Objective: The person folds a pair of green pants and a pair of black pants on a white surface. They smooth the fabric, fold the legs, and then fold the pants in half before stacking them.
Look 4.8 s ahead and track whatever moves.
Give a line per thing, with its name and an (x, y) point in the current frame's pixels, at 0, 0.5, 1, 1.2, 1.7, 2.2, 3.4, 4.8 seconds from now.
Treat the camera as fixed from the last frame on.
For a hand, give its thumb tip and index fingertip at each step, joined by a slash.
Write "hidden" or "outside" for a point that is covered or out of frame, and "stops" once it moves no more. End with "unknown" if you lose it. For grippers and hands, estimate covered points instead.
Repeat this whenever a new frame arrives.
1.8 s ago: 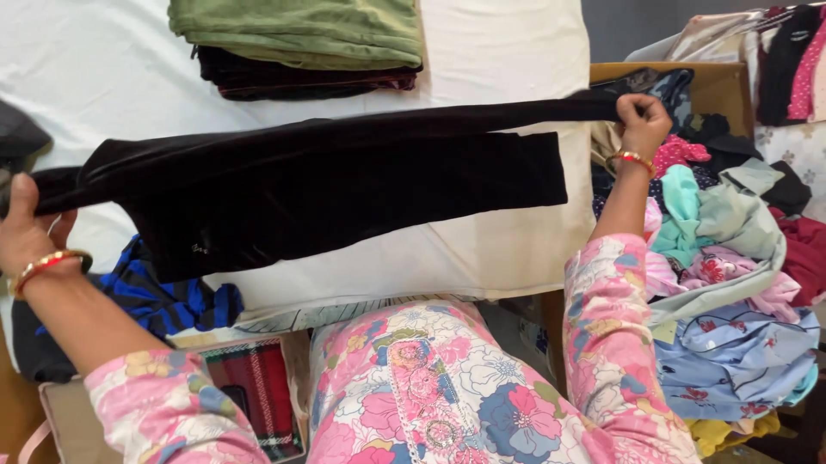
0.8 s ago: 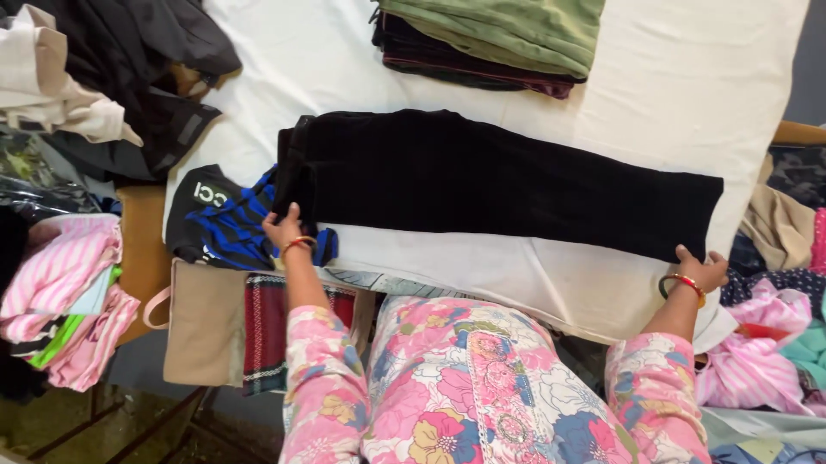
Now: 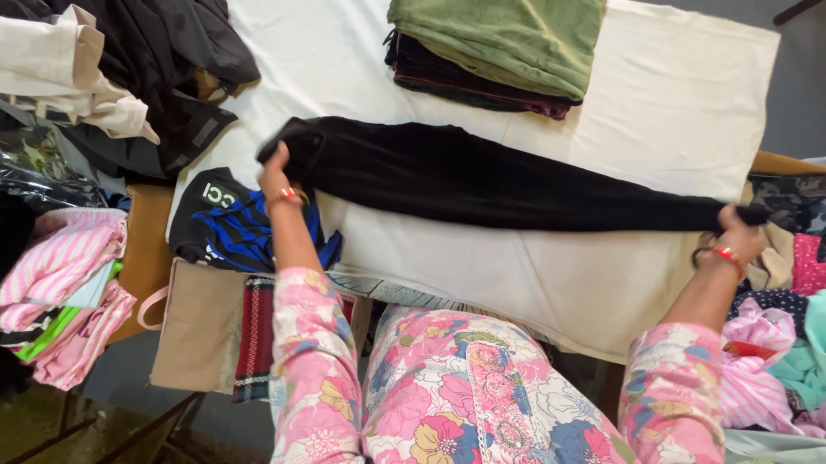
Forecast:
black velvet pants: (490, 180) (508, 178) (513, 194) (510, 205) (508, 212) (476, 226) (451, 221) (480, 207)
left hand: (280, 140)/(285, 142) (278, 173)/(271, 189) (301, 172)/(295, 171) (283, 191)/(274, 194) (289, 191)/(277, 181) (377, 214)/(365, 195) (560, 244)/(562, 221) (625, 194)/(633, 194)
right hand: (729, 205)/(742, 205) (726, 230)/(750, 234) (735, 231)/(740, 239) (719, 258)/(718, 270) (741, 256)/(743, 268) (689, 290)/(697, 296) (564, 290)/(571, 263) (615, 291)/(624, 286)

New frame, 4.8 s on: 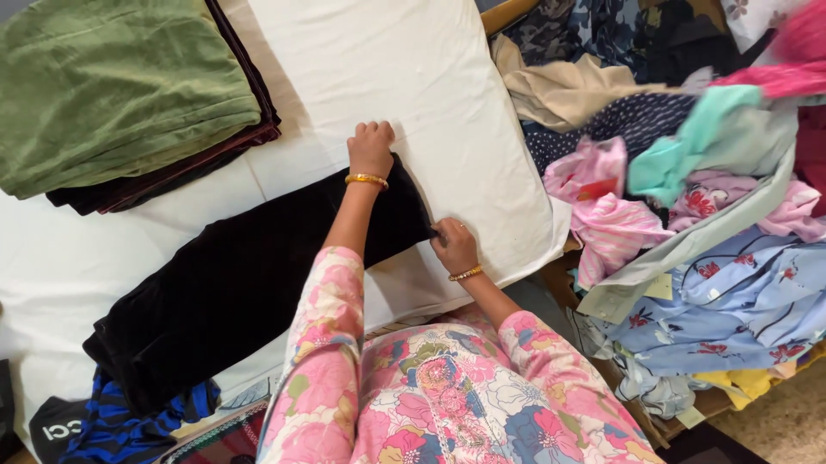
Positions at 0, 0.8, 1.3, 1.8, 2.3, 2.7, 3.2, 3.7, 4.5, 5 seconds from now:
black velvet pants: (258, 268) (258, 281) (254, 286) (256, 285) (246, 286) (249, 288) (255, 268) (183, 325) (202, 314) (189, 314)
left hand: (384, 142)/(389, 137) (442, 249)/(433, 211) (385, 249)/(376, 221) (372, 257)/(368, 239) (343, 191)/(332, 190) (347, 237)/(337, 216) (213, 351)/(186, 355) (175, 325)/(197, 301) (177, 323)/(156, 319) (134, 348)/(109, 342)
right hand: (435, 235)/(436, 227) (392, 158)/(388, 157) (363, 198)/(352, 166) (367, 186)/(372, 148) (371, 273)/(362, 241) (374, 275)/(361, 239) (400, 203)/(411, 173) (228, 366)/(209, 331) (297, 318)/(280, 287) (299, 323)/(275, 302)

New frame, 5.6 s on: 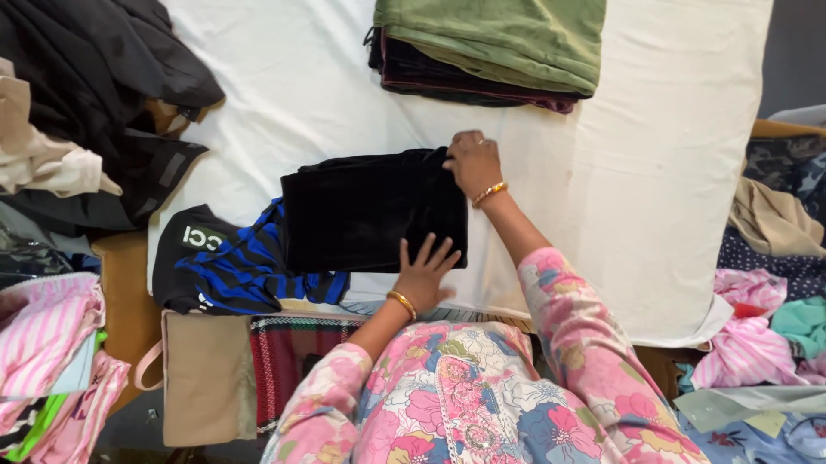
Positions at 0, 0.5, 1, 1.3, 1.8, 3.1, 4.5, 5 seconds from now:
black velvet pants: (374, 213) (385, 213) (376, 213) (483, 202) (525, 213) (514, 210) (506, 213) (502, 215)
left hand: (455, 293)/(457, 254) (308, 214)/(273, 202) (318, 224)/(290, 213) (402, 205)/(380, 187) (471, 177)/(470, 160) (470, 170)/(466, 165) (419, 193)/(417, 180) (434, 215)/(420, 197)
right hand: (443, 168)/(448, 157) (453, 215)/(468, 196) (438, 224)/(444, 194) (558, 225)/(570, 194) (540, 270)/(548, 247) (436, 275)/(459, 251) (544, 271)/(541, 250) (533, 268)/(525, 244)

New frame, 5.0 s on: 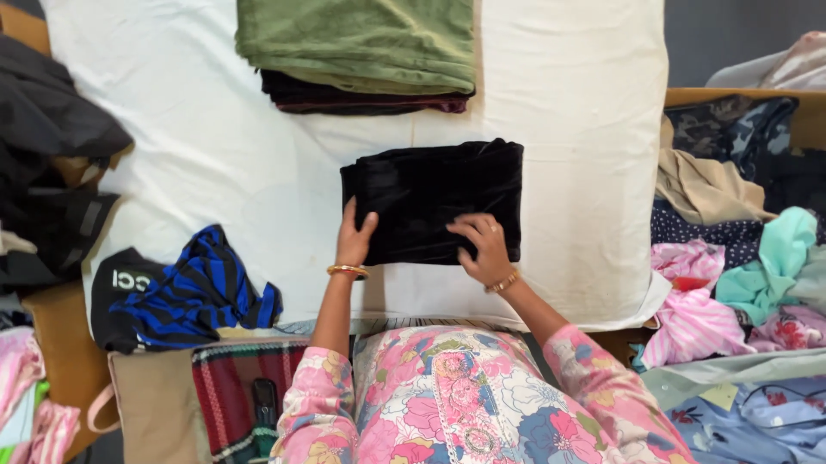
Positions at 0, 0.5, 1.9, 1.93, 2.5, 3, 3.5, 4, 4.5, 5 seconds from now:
black velvet pants: (432, 204) (430, 198) (441, 202) (442, 202) (451, 203) (469, 201) (413, 194) (417, 202) (422, 204) (416, 195)
left hand: (370, 212)/(355, 197) (396, 233)/(365, 201) (503, 248)/(479, 232) (505, 248)/(483, 233) (520, 238)/(485, 207) (611, 229)/(613, 209) (377, 219)/(379, 205) (412, 222)/(396, 214) (432, 227)/(435, 222) (377, 218)/(350, 201)
right hand: (466, 252)/(453, 230) (375, 192)/(387, 168) (567, 207)/(567, 190) (568, 206)/(567, 189) (618, 187)/(626, 170) (684, 148)/(687, 132) (385, 141)/(376, 131) (421, 160)/(395, 142) (420, 162)/(413, 147) (363, 171)/(350, 149)

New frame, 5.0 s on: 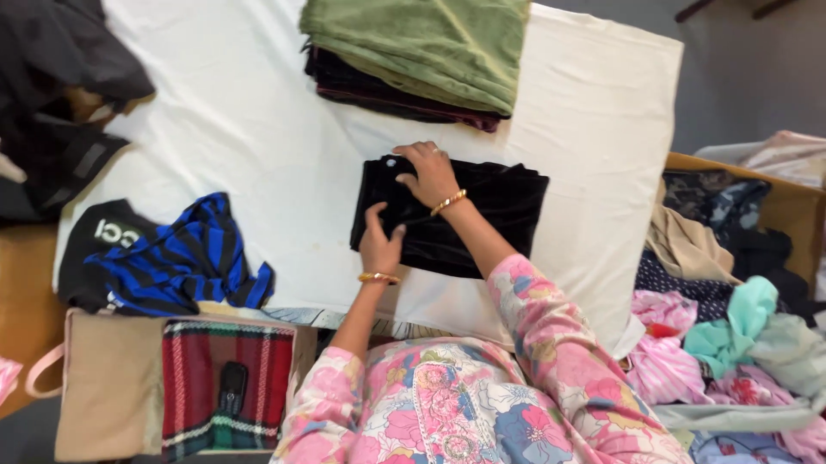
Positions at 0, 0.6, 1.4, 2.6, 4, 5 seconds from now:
left hand: (404, 230)/(381, 208) (412, 183)/(398, 156) (459, 224)/(464, 196) (450, 225)/(457, 197) (401, 203)/(365, 178) (397, 202)/(376, 185)
right hand: (404, 182)/(398, 158) (514, 286)/(513, 273) (489, 219)/(507, 186) (486, 272)/(495, 243) (525, 247)/(562, 232) (515, 243)/(531, 232)

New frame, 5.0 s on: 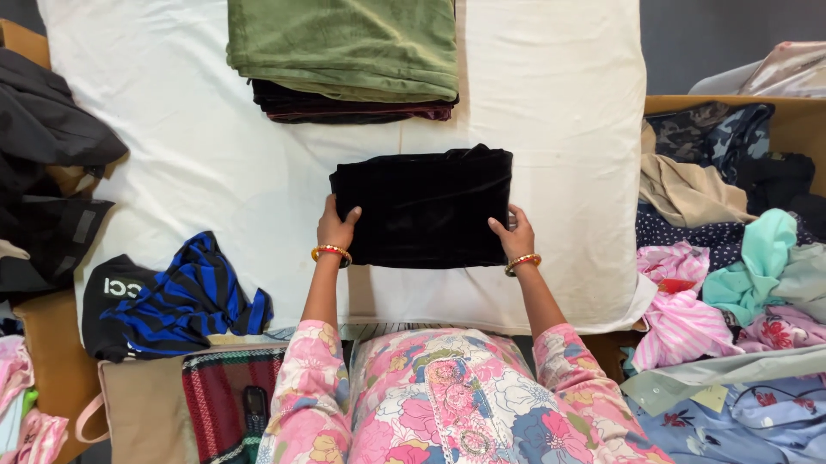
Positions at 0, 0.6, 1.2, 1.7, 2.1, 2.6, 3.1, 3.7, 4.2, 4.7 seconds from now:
black velvet pants: (421, 210) (420, 205) (419, 212) (424, 210) (423, 209) (425, 212) (427, 220) (410, 196) outside (349, 10)
left hand: (359, 206)/(335, 193) (400, 218)/(390, 184) (411, 210)/(403, 177) (412, 225)/(399, 186) (381, 209)/(364, 181) (358, 214)/(338, 213) (359, 237)/(333, 198) (318, 231)/(308, 178) (241, 22)/outside outside
right hand: (490, 220)/(506, 205) (462, 185)/(482, 143) (453, 230)/(473, 196) (460, 205)/(476, 169) (469, 209)/(492, 175) (492, 226)/(514, 187) (491, 248)/(496, 193) (504, 233)/(504, 157) (459, 41)/outside (446, 70)/outside

